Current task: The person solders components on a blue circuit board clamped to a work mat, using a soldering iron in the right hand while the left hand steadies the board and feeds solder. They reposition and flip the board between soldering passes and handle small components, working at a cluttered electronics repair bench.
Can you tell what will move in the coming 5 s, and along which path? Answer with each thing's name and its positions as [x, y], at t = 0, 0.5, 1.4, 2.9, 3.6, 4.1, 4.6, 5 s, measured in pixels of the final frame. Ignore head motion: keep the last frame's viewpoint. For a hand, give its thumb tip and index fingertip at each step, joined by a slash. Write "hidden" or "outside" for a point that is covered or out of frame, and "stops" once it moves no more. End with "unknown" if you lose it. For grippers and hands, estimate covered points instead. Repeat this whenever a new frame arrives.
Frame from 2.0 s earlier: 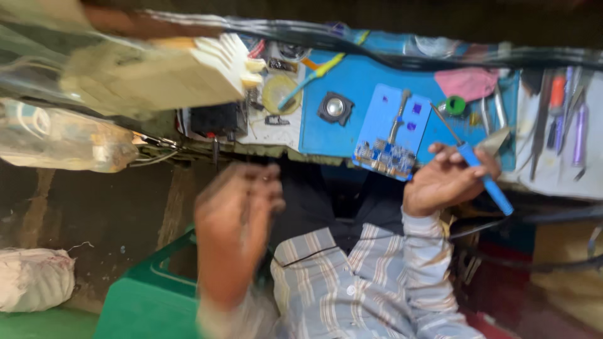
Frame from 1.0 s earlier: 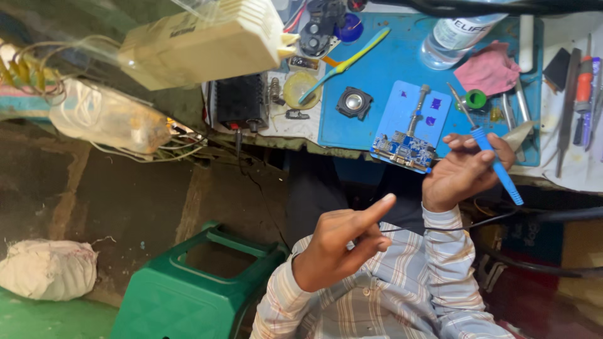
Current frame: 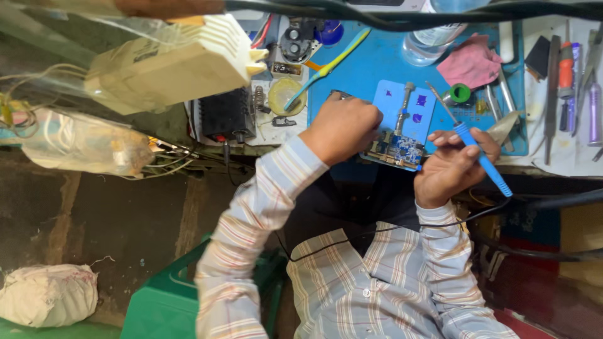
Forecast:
blue soldering iron: [474, 148] [471, 147] [474, 147] [454, 160] [454, 160] [482, 151] [489, 171] [473, 190]
left hand: [373, 134]/[368, 129] [371, 130]/[379, 105] [373, 137]/[373, 130] [366, 129]/[367, 116] stops
right hand: [477, 150]/[478, 132] [475, 148]/[474, 131] [478, 149]/[477, 132] [453, 153]/[449, 152] [452, 152]/[448, 150] [509, 155]/[484, 147] [506, 178]/[494, 173] [450, 184]/[460, 173]

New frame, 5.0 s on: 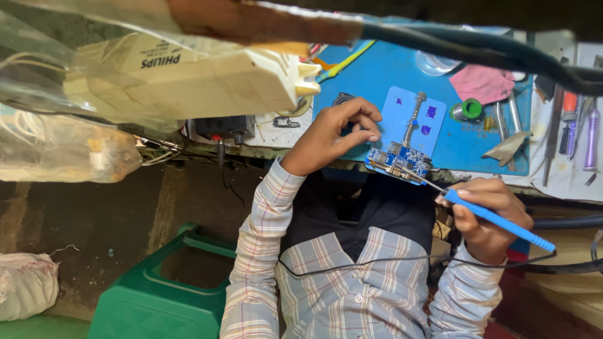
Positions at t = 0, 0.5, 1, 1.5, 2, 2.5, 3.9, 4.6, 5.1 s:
blue soldering iron: [476, 209] [450, 204] [430, 206] [428, 205] [434, 207] [433, 205] [495, 171] [491, 165] [487, 165]
left hand: [374, 134]/[376, 120] [373, 135]/[376, 122] [373, 135]/[376, 122] [372, 135]/[375, 123] [374, 134]/[377, 122] [373, 134]/[376, 120] [323, 116]/[320, 98] [341, 131]/[342, 112] [336, 110]/[339, 98]
right hand: [454, 201]/[463, 190] [430, 195]/[435, 184] [412, 198]/[422, 186] [410, 195]/[418, 185] [415, 196]/[424, 185] [413, 195]/[422, 185] [505, 174]/[492, 163] [501, 167]/[487, 158] [496, 165]/[483, 158]

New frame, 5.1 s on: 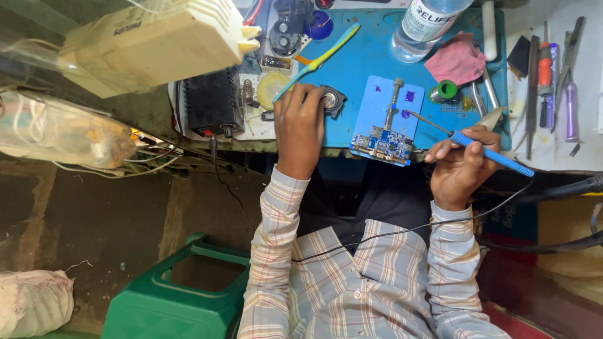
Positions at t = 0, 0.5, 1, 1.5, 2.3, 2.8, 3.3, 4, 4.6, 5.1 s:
blue soldering iron: [471, 145] [471, 143] [471, 145] [471, 146] [472, 150] [461, 165] [426, 185] [420, 186] [419, 187] [415, 182]
small round white component with wire: hidden hidden [266, 116] [287, 124] [324, 137] stops
left hand: [322, 103]/[322, 91] [323, 99]/[322, 94] [323, 104]/[320, 96] [319, 111]/[314, 105] [349, 157]/[345, 144] [351, 171]/[352, 168] [382, 170]/[389, 174] stops
right hand: [479, 144]/[468, 139] [479, 143]/[467, 139] [479, 144]/[467, 139] [478, 145]/[466, 140] [480, 149]/[467, 145] [459, 162]/[454, 156] [408, 176]/[416, 167] [399, 177]/[408, 165] [397, 178]/[407, 167] [395, 171]/[404, 162]

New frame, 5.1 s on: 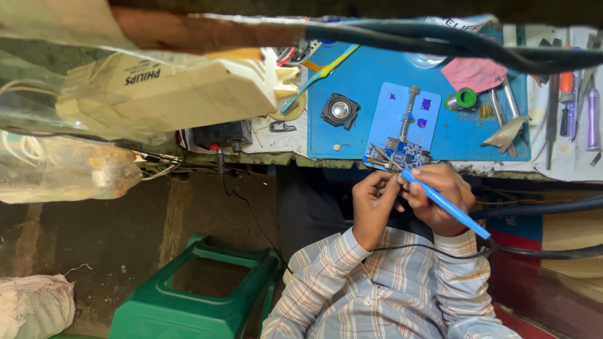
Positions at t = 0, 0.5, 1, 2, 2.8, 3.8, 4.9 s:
blue soldering iron: [431, 193] [431, 196] [483, 206] [500, 225] [476, 234] [440, 240] [428, 244]
blue circuit board: [399, 154] [399, 154] [399, 154] [399, 154] [381, 160] stops
left hand: [397, 179]/[404, 178] [398, 179]/[403, 177] [397, 177]/[402, 179] [400, 191]/[392, 179] [384, 183]/[391, 186] stops
right hand: [409, 182]/[419, 172] [410, 186]/[419, 176] [473, 211]/[481, 186] [497, 226]/[491, 211] [471, 233]/[475, 216] [432, 223]/[438, 216] [413, 228]/[426, 219]

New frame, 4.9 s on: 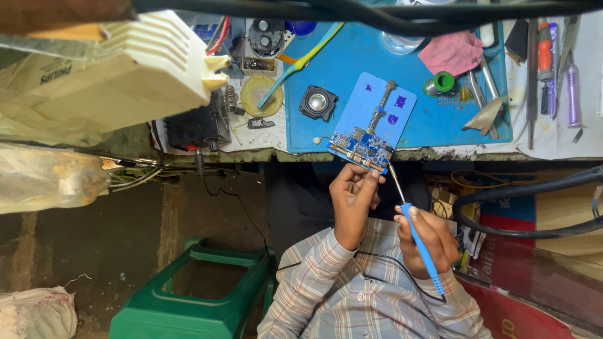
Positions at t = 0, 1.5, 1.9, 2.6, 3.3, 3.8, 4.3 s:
blue soldering iron: [416, 232] [421, 231] [417, 230] [462, 199] [274, 179] [253, 156] [245, 147]
blue circuit board: [364, 149] [364, 149] [363, 149] [334, 142] stops
light blue circuit board holder with metal clamp: [375, 119] [375, 119] [374, 119] [356, 122] stops
left hand: [375, 172]/[373, 175] [375, 171]/[374, 174] [375, 171]/[374, 174] [331, 172]/[334, 168] [290, 201]/[295, 197] [278, 205]/[283, 201] [244, 220]/[246, 212]
right hand: [400, 217]/[412, 207] [406, 218]/[415, 209] [399, 217]/[412, 209] [450, 197]/[462, 183] [273, 190]/[268, 171] [254, 166]/[246, 147] [262, 163]/[249, 134]

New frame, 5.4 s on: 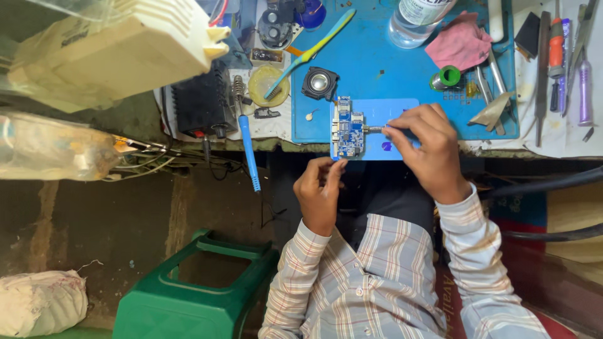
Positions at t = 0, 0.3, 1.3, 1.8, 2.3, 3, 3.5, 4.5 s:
blue circuit board: [349, 130] [349, 128] [349, 127] [347, 127] [346, 123] [370, 138] [365, 141] [353, 135]
light blue circuit board holder with metal clamp: [375, 130] [375, 129] [375, 127] [372, 127] [371, 118] stops
left hand: [343, 163]/[335, 160] [342, 160]/[338, 158] [343, 159]/[338, 157] [344, 160]/[324, 147] [345, 153]/[331, 139] [347, 169]/[333, 150] [341, 168]/[341, 162] [344, 164]/[355, 171]
right hand: [385, 131]/[391, 123] [388, 132]/[393, 127] [369, 131]/[370, 126] [375, 132]/[379, 127] [362, 155]/[361, 138] [401, 123]/[399, 120] [388, 130]/[384, 120] [360, 146]/[362, 125]

